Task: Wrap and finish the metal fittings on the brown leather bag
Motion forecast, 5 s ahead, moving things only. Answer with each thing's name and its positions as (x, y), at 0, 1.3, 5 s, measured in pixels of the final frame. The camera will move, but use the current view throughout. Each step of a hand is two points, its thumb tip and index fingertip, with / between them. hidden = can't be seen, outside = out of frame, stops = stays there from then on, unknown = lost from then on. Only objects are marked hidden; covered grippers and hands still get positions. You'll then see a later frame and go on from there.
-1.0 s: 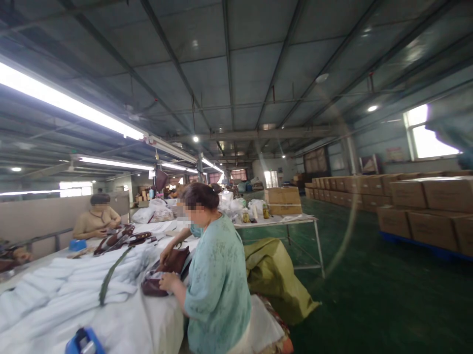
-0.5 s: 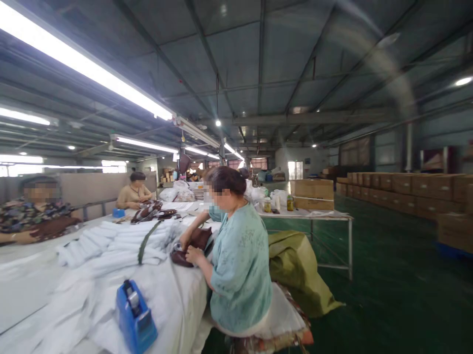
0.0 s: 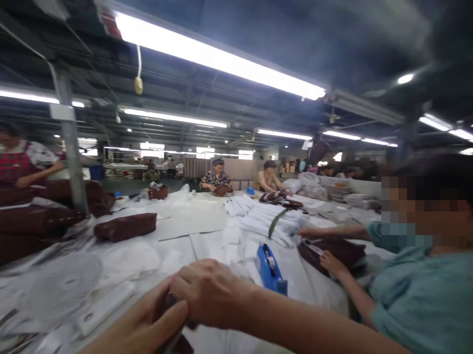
brown leather bag with plastic-wrapped straps: (174, 332) (166, 283) (208, 274)
left hand: (191, 282)/(189, 286) (177, 255)/(181, 264) unknown
right hand: (183, 292)/(186, 292) (196, 267)/(184, 258) (230, 236)/(219, 251)

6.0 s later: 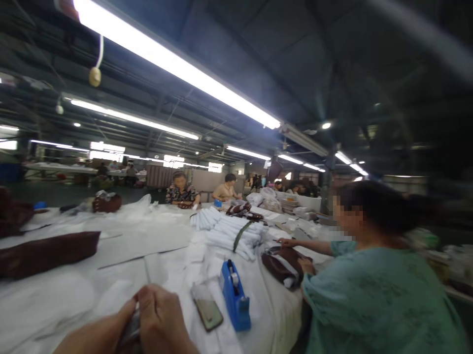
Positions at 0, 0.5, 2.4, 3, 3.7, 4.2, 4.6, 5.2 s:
brown leather bag with plastic-wrapped straps: (132, 334) (61, 330) outside outside outside outside outside hidden
left hand: (135, 320)/(137, 323) (67, 333)/(82, 320) outside outside outside outside outside outside
right hand: (146, 282)/(132, 304) (96, 273)/(90, 279) (46, 335)/outside (75, 320)/(62, 341) outside unknown

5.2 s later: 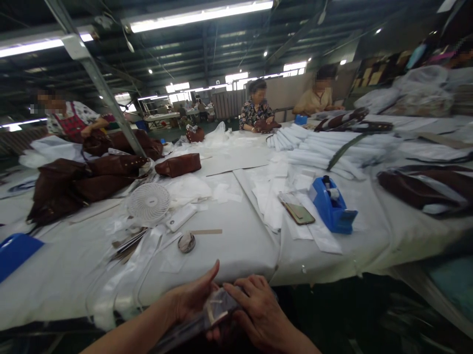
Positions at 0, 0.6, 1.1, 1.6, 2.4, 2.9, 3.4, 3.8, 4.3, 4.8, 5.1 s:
brown leather bag with plastic-wrapped straps: (214, 336) (227, 327) (224, 321) (209, 314) (219, 314) (215, 318) (228, 315) (218, 318) (218, 321) (226, 315) (225, 316)
left hand: (222, 265)/(233, 318) (233, 299)/(235, 313) (226, 273)/(228, 288) (218, 253)/(217, 262) (222, 261)/(225, 287) (212, 302)/(225, 310) (227, 289)/(236, 307) (225, 286)/(233, 309) (227, 293)/(228, 312) (227, 293)/(234, 304) (226, 309)/(231, 308)
right hand: (234, 311)/(223, 283) (243, 309)/(240, 278) (259, 288)/(255, 268) (270, 291)/(265, 273) (230, 291)/(230, 277) (226, 312)/(227, 290) (257, 267)/(245, 270) (231, 306)/(222, 267) (231, 310)/(224, 276) (234, 318)/(236, 289) (229, 330)/(236, 297)

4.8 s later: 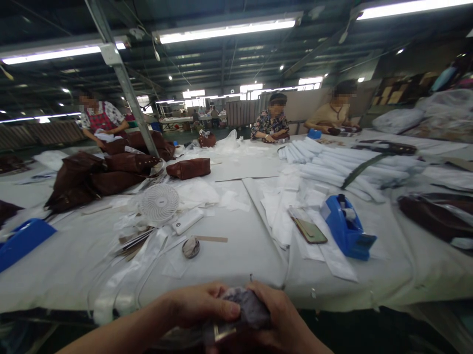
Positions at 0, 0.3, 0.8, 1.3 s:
left hand: (237, 311)/(242, 324) (237, 330)/(240, 328) (233, 323)/(239, 325) (235, 305)/(235, 320)
right hand: (240, 339)/(243, 307) (235, 353)/(243, 315) (236, 346)/(240, 308) (235, 337)/(238, 298)

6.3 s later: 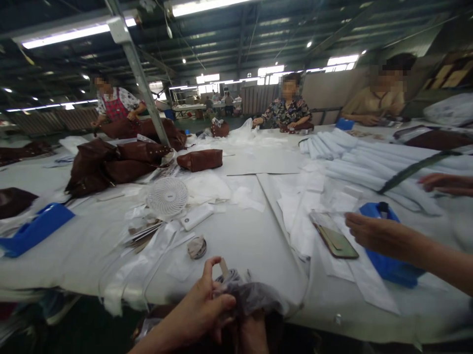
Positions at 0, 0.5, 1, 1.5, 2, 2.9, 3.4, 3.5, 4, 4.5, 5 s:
brown leather bag with plastic-wrapped straps: (235, 325) (209, 351) outside (173, 334) (177, 319) (179, 306) (188, 308) (188, 306) (186, 303) (188, 299) (186, 298)
thin brown cardboard strip: (224, 268) (208, 278) (208, 290) hidden hidden hidden (189, 321) (186, 320) (185, 314) (185, 306) (186, 302)
white paper strip: hidden hidden hidden outside (214, 328) (208, 333) outside (195, 353) (197, 346) (196, 330) (195, 327)
left hand: (233, 295)/(222, 259) (220, 304)/(222, 307) (215, 321)/(221, 323) (205, 352)/outside (208, 330)/(215, 337) (199, 308)/(208, 327) (193, 344)/(190, 340) (190, 341)/(189, 341) (194, 325)/(202, 337) (192, 310)/(199, 324) (190, 302)/(194, 318)
right hand: (234, 291)/(229, 282) (220, 317)/(220, 314) (226, 346)/(214, 339) (204, 334)/(201, 339) (214, 316)/(216, 302) (206, 325)/(200, 320) (199, 332)/(196, 340) (198, 332)/(196, 342) (198, 320)/(196, 330) (199, 305)/(195, 311) outside/(190, 311)

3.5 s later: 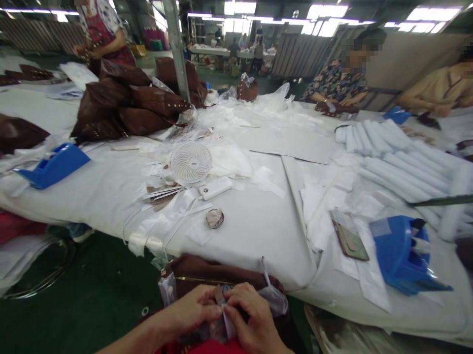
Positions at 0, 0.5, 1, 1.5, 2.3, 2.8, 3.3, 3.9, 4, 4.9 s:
thin brown cardboard strip: (220, 294) (218, 288) (216, 280) (218, 278) (235, 281) (233, 283) (235, 291) (236, 299) hidden hidden
white paper strip: (229, 324) (229, 316) (228, 302) (229, 303) (239, 317) (240, 317) (240, 319) (242, 328) (243, 330) (234, 323)
left hand: (227, 315)/(222, 311) (229, 302)/(234, 311) (226, 288)/(227, 296) (225, 281)/(224, 291) (239, 299)/(237, 307) (236, 304)/(237, 308) (236, 313)/(237, 319) (236, 314)/(234, 318) (235, 313)/(236, 318) (225, 305)/(227, 303)
right hand: (230, 305)/(228, 313) (228, 294)/(227, 302) (230, 283)/(225, 285) (219, 332)/(222, 286) (225, 329)/(230, 298) (229, 327)/(230, 297) (242, 298)/(234, 283) (244, 303)/(237, 308) (243, 305)/(236, 310) (234, 330)/(228, 317)

